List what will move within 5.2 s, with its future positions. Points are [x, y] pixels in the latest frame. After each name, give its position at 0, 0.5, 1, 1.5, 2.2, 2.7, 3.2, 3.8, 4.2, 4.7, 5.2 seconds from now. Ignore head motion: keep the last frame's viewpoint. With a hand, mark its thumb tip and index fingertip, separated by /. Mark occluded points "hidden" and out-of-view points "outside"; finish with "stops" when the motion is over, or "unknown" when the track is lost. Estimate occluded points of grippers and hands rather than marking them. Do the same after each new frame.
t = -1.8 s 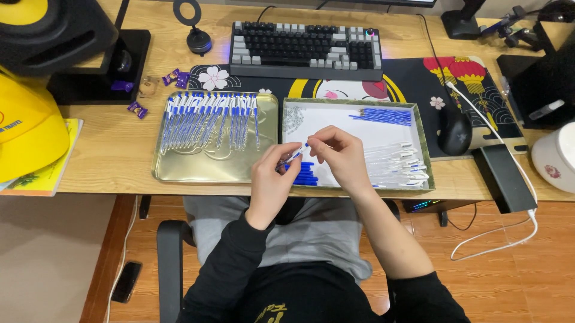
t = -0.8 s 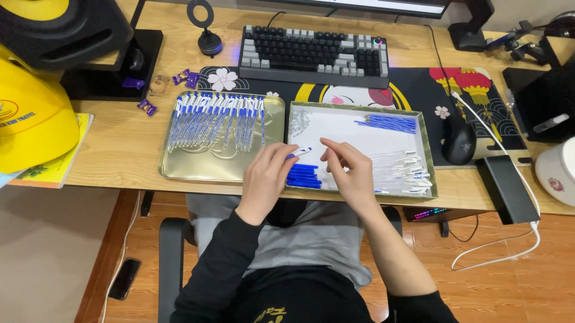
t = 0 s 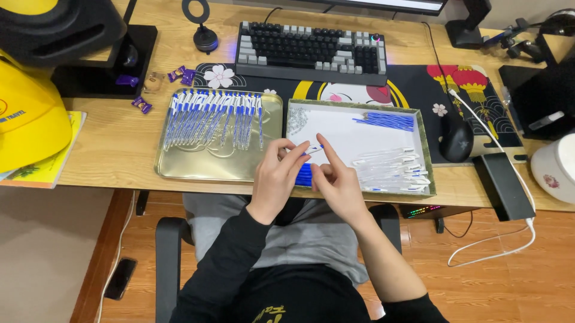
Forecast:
blue and white pen: [303, 154] [305, 159] [305, 160] [304, 162] [266, 109] [263, 106] [267, 106] [261, 121] stops
clear pen barrel with white clip: hidden hidden hidden hidden hidden hidden [387, 159] [325, 153] [312, 144] [281, 145] [279, 146]
left hand: [306, 156]/[307, 145] [305, 163]/[304, 153] [310, 163]/[312, 153] [312, 165]/[313, 155] [266, 120]/[268, 113] [274, 122]/[267, 119] [280, 123]/[271, 114] [323, 156]/[327, 147] [311, 145]/[313, 128] [277, 152]/[279, 140] [277, 153]/[279, 141]
right hand: [315, 167]/[314, 138] [346, 157]/[367, 127] [326, 159]/[330, 105] [325, 162]/[330, 106] [346, 136]/[358, 104] [355, 145]/[348, 139] [372, 155]/[371, 153] [330, 157]/[323, 153] [312, 145]/[307, 140] [311, 128]/[307, 127] [308, 127]/[307, 124]

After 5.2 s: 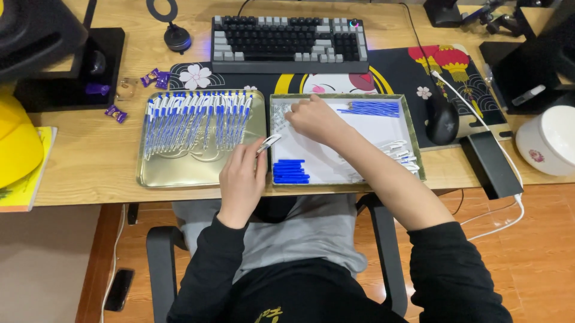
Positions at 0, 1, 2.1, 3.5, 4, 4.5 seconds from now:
clear pen barrel with white clip: [264, 146] [281, 156] [283, 156] [278, 155] stops
thin blue ink refill: hidden hidden hidden hidden [365, 92] [341, 107]
left hand: [263, 154]/[264, 142] [283, 162]/[284, 148] [287, 161]/[285, 146] [283, 159]/[280, 145] [284, 159]/[277, 143] [282, 157]/[265, 136]
right hand: [294, 123]/[292, 120] [305, 146]/[301, 136] [302, 148]/[298, 141] [365, 102]/[366, 99] [366, 93]/[360, 81] [334, 111]/[332, 102]

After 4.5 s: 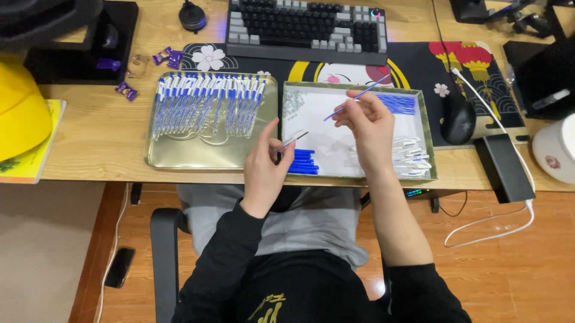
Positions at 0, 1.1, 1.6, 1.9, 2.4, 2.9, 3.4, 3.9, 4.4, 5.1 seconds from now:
thin blue ink refill: [357, 97] [343, 103] [349, 106] [336, 114] [327, 118] hidden hidden hidden hidden hidden
blue pen plunger: hidden hidden hidden hidden hidden hidden [302, 140] [313, 135] [325, 123] [315, 130]
left hand: [291, 145]/[276, 123] [292, 146]/[285, 137] [292, 146]/[283, 141] [293, 147]/[285, 139] [292, 147]/[285, 138] [289, 144]/[282, 137] [288, 144]/[282, 137] [294, 148]/[291, 143] [287, 146]/[283, 139] [289, 147]/[286, 140]
right hand: [350, 101]/[347, 91] [342, 109]/[340, 101] [355, 103]/[345, 105] [342, 110]/[335, 111] [330, 116]/[325, 115] [301, 151]/[298, 147] [307, 142]/[305, 139] [306, 141]/[301, 135] [325, 120]/[321, 116] [305, 131]/[306, 125]

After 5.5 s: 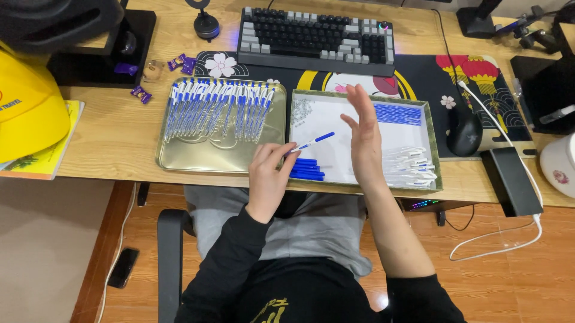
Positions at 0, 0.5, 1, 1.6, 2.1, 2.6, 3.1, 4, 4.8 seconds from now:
clear pen barrel with white clip: [297, 149] [306, 153] [305, 152] [307, 151] [313, 154] [302, 140] [275, 107] [277, 103] [275, 112]
blue pen plunger: [323, 137] [319, 151] [328, 144] [329, 145] [326, 135] [324, 125] hidden hidden hidden
left hand: [297, 153]/[295, 145] [307, 156]/[307, 145] [306, 158]/[303, 149] [310, 157]/[303, 150] [319, 158]/[312, 146] [299, 147]/[298, 139] [274, 125]/[275, 121] [282, 124]/[285, 118] [287, 138]/[293, 132]
right hand: [372, 124]/[358, 85] [330, 134]/[327, 87] [385, 124]/[368, 100] [351, 130]/[353, 92] [342, 137]/[350, 91] [440, 111]/[432, 88] [424, 105]/[421, 90] [387, 118]/[388, 117] [373, 153]/[370, 150]

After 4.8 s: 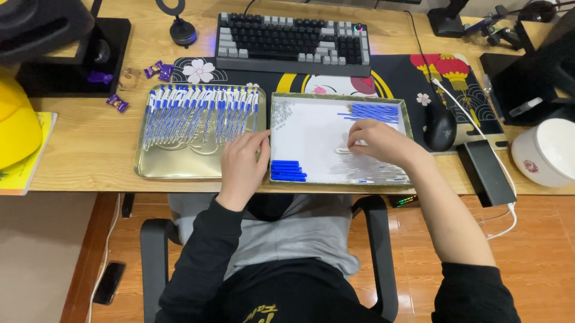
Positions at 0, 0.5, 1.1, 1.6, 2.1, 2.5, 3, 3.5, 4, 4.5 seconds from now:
clear pen barrel with white clip: [358, 151] [284, 145] [239, 145] [262, 152] [283, 157] [281, 156] [275, 154] [276, 156] [296, 154] [285, 157]
left hand: [266, 141]/[271, 135] [294, 147]/[294, 130] [248, 145]/[250, 132] [270, 152]/[275, 139] [290, 158]/[291, 151] [288, 157]/[289, 151] [285, 155]/[286, 147] [283, 159]/[287, 147] [297, 161]/[301, 147] [287, 161]/[292, 149]
right hand: [352, 152]/[349, 150] [296, 151]/[290, 143] [287, 132]/[282, 127] [293, 142]/[295, 137] [292, 151]/[288, 146] [291, 154]/[287, 148] [294, 144]/[285, 137] [321, 138]/[318, 140] [316, 136]/[313, 152] [374, 127]/[376, 126]

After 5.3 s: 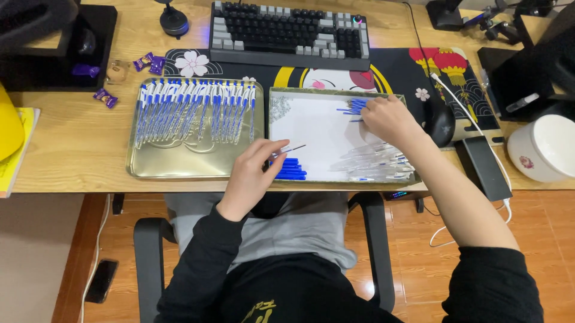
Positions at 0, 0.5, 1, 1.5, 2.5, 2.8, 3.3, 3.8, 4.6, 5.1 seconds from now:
clear pen barrel with white clip: [282, 153] [280, 150] [281, 152] [283, 152] [263, 149] [264, 147] [268, 148] [268, 149] [276, 151] [285, 152]
thin blue ink refill: hidden [367, 108] [361, 113] [333, 125] hidden hidden hidden hidden hidden hidden
blue pen plunger: hidden hidden hidden hidden [282, 146] [300, 135] [303, 140] [301, 141] [300, 144] [309, 146]
left hand: [284, 156]/[290, 142] [282, 156]/[285, 138] [284, 157]/[286, 136] [286, 157]/[286, 136] [268, 152]/[268, 135] [265, 151]/[267, 140] [269, 153]/[272, 145] [268, 152]/[272, 145] [274, 155]/[279, 147] [281, 155]/[288, 147]
right hand: [367, 118]/[369, 117] [366, 107]/[366, 96] [364, 113]/[361, 109] [338, 123]/[336, 117] [292, 151]/[288, 143] [310, 134]/[306, 130] [315, 139]/[309, 136] [309, 142]/[301, 136] [305, 146]/[297, 141] [318, 141]/[332, 90]

